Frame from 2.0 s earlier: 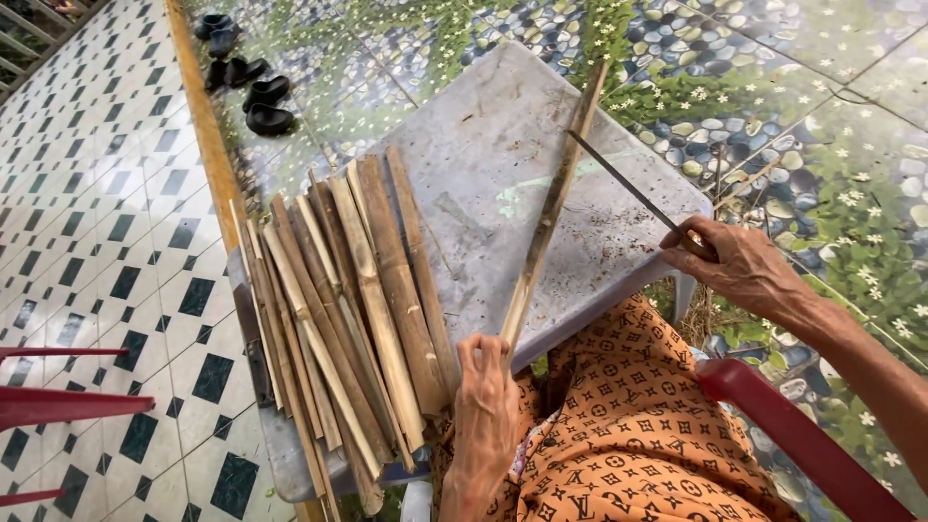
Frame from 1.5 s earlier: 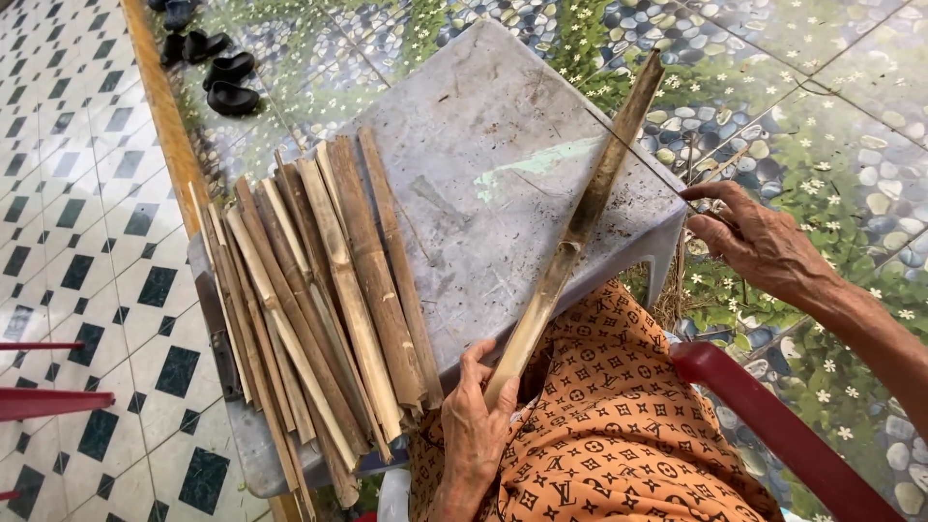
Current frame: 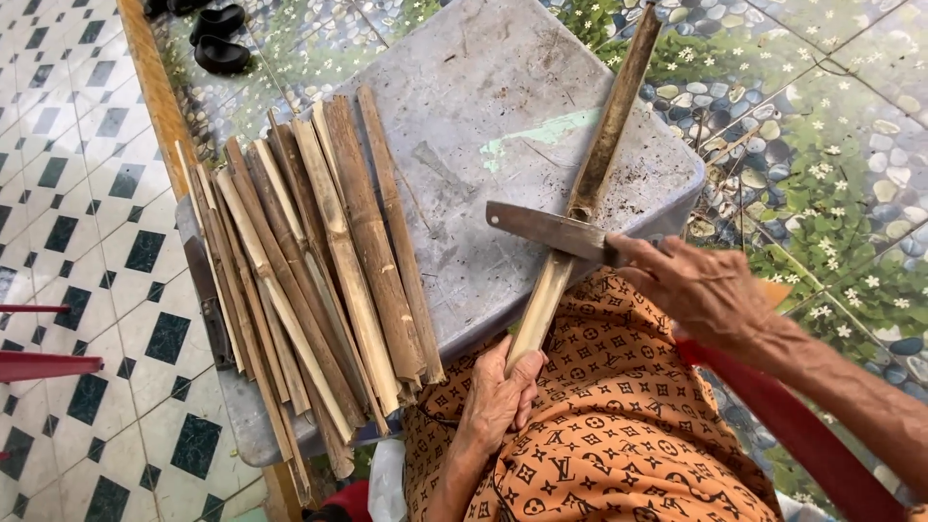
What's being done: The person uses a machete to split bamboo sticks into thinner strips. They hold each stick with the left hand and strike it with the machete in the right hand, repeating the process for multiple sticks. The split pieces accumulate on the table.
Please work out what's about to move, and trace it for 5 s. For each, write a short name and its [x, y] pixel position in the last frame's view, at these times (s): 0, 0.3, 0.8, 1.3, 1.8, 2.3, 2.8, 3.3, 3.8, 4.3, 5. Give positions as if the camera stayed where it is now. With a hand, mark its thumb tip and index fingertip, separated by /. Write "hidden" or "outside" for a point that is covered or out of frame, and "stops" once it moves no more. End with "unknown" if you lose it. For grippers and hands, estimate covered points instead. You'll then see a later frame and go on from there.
long split bamboo piece: [579, 215] [575, 218] [571, 216] [593, 191] [597, 177] [598, 195] stops
machete with wooden handle: [594, 245] [597, 247] [592, 244] [607, 227] [593, 256] [629, 212] [605, 253] [633, 215] [617, 254] [631, 219] [605, 263]
left hand: [540, 359]/[541, 341] [539, 362]/[537, 346] [543, 358]/[543, 363] [554, 330]/[562, 325] [552, 330]/[565, 325] [553, 343]/[568, 350] [555, 349]/[566, 357] stops
right hand: [635, 277]/[617, 237] [642, 281]/[625, 238] [633, 281]/[617, 241] [653, 289]/[635, 234] [650, 298]/[672, 294] [682, 256]/[718, 251] [671, 289]/[688, 281] [688, 265]/[718, 259] [688, 292]/[705, 283] [685, 272]/[715, 268] [670, 296]/[691, 287]

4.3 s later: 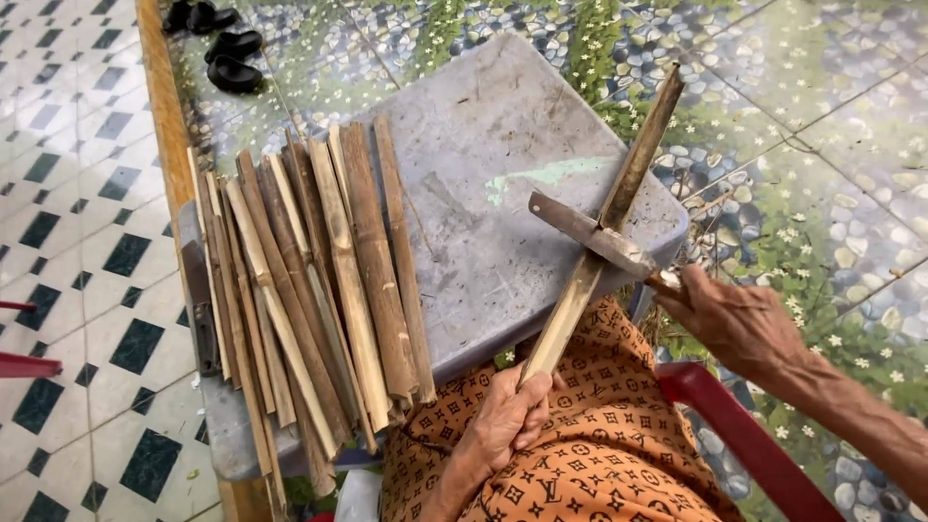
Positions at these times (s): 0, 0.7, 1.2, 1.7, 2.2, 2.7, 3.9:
long split bamboo piece: [605, 233] [602, 229] [602, 231] [599, 234] [599, 230] [595, 229] [589, 223]
machete with wooden handle: [624, 254] [597, 292] [603, 277] [609, 263] [614, 254] [618, 252] [645, 224]
right hand: [672, 306]/[698, 304] [657, 327]/[676, 320] [661, 318]/[679, 316] [664, 300]/[691, 299] [666, 296]/[694, 298] [669, 296]/[695, 292] [691, 282]/[720, 283]

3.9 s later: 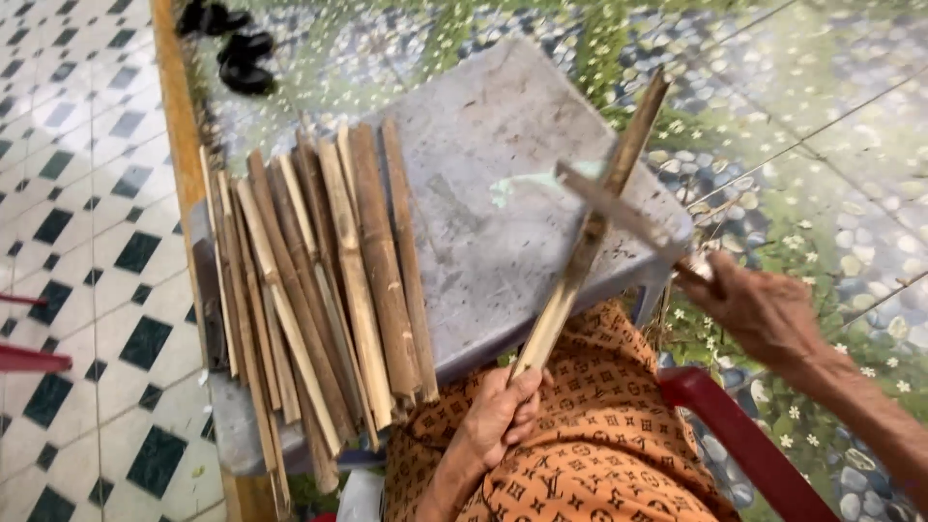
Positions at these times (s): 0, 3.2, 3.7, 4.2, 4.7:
long split bamboo piece: [592, 232] [514, 272] [514, 272] [514, 272] [536, 228]
machete with wooden handle: [648, 233] [496, 391] [540, 348] [594, 296] [662, 229]
left hand: [541, 373]/[548, 387] [412, 484]/[448, 422] unknown
right hand: [693, 292]/[721, 294] [511, 392]/[506, 380] unknown

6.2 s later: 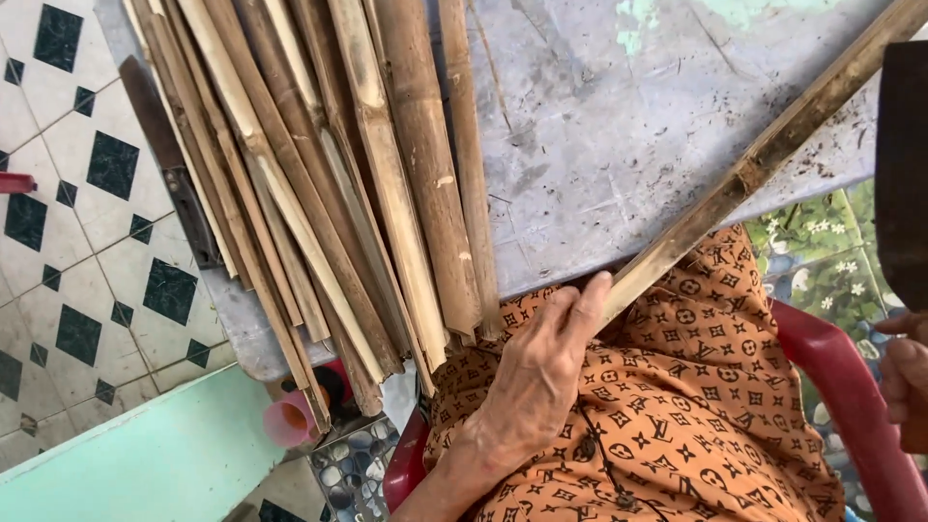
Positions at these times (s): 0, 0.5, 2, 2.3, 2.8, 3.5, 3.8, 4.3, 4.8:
long split bamboo piece: [750, 174] [753, 178] [770, 189] [762, 195] [677, 238] [674, 223] [670, 242] [694, 261] [738, 227]
machete with wooden handle: [906, 246] [908, 240] [883, 244] [869, 237] [836, 240] outside outside outside [804, 212]
left hand: [584, 325]/[606, 285] [608, 403]/[620, 400] [608, 338]/[589, 295] [603, 346]/[585, 308] [562, 387]/[542, 359] [556, 381]/[540, 367] [552, 391]/[527, 341] [565, 398]/[549, 370] [600, 378]/[577, 369]
right hand: [894, 345]/[881, 333] [885, 326]/[864, 324] [859, 322]/[832, 305] [843, 314]/[821, 297] [842, 309]/[807, 283] outside outside outside [873, 249]/[840, 284]

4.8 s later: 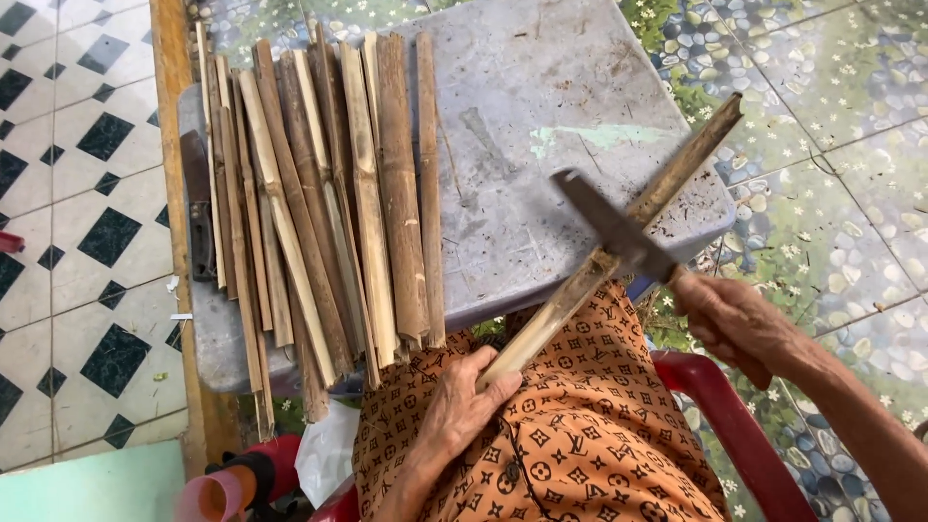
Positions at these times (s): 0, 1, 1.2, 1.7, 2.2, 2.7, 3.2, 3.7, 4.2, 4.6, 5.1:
long split bamboo piece: [605, 258] [614, 234] [611, 238] [612, 237] [609, 245] [604, 241] [612, 233] [611, 235] [608, 230] stops
machete with wooden handle: [655, 264] [683, 234] [664, 253] [600, 294] [626, 260] [633, 245] [611, 285] [648, 244] [629, 267] [611, 269] [605, 270]
left hand: [519, 381]/[504, 387] [538, 363]/[528, 363] [539, 364]/[535, 354] [535, 361]/[546, 350] [538, 362]/[553, 355] [536, 364]/[549, 357] [535, 362]/[549, 356] stops
right hand: [699, 285]/[691, 317] [703, 268]/[702, 302] [696, 287]/[691, 279] [668, 335]/[647, 294] [679, 315]/[665, 274] [688, 306]/[675, 262] [687, 313]/[659, 278] [696, 290]/[681, 255] [676, 313]/[666, 268] [685, 295]/[660, 258] [665, 319]/[649, 276]

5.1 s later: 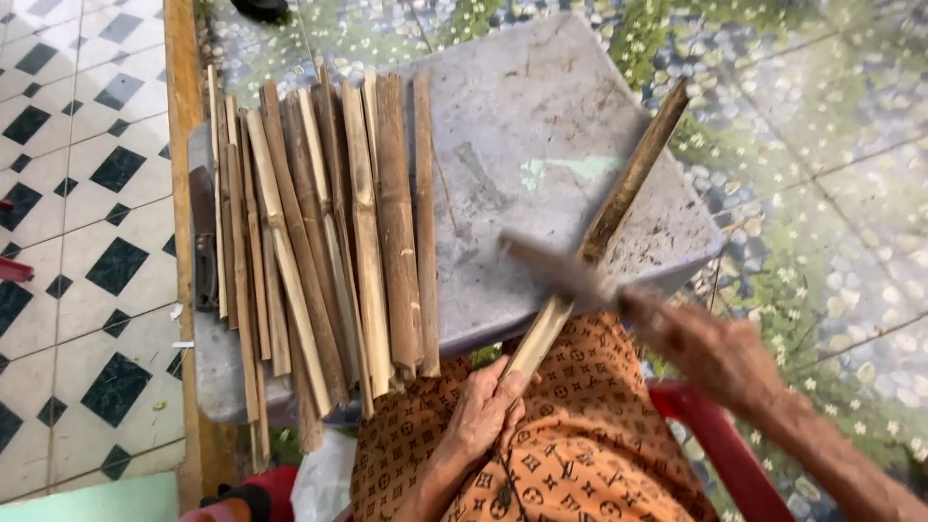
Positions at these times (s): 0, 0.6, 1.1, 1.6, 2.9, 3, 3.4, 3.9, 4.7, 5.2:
machete with wooden handle: [597, 289] [621, 267] [692, 184] [707, 125] [762, 141] [755, 151] [680, 224] [683, 221] [662, 247] [729, 174]
left hand: [525, 375]/[538, 374] [522, 378]/[533, 372] [515, 381]/[527, 374] [518, 377]/[532, 374] [506, 379]/[512, 382] [499, 377]/[500, 384] [488, 376]/[488, 346] [487, 375]/[486, 346] [486, 373]/[486, 350] [492, 378]/[489, 353]
right hand: [658, 336]/[641, 294] [688, 301]/[667, 269] [723, 228]/[724, 196] [721, 148]/[723, 133] [774, 175]/[780, 158] [770, 190]/[771, 171] [722, 279]/[708, 245] [730, 269]/[720, 237] [714, 288]/[701, 255] [760, 212]/[761, 190]

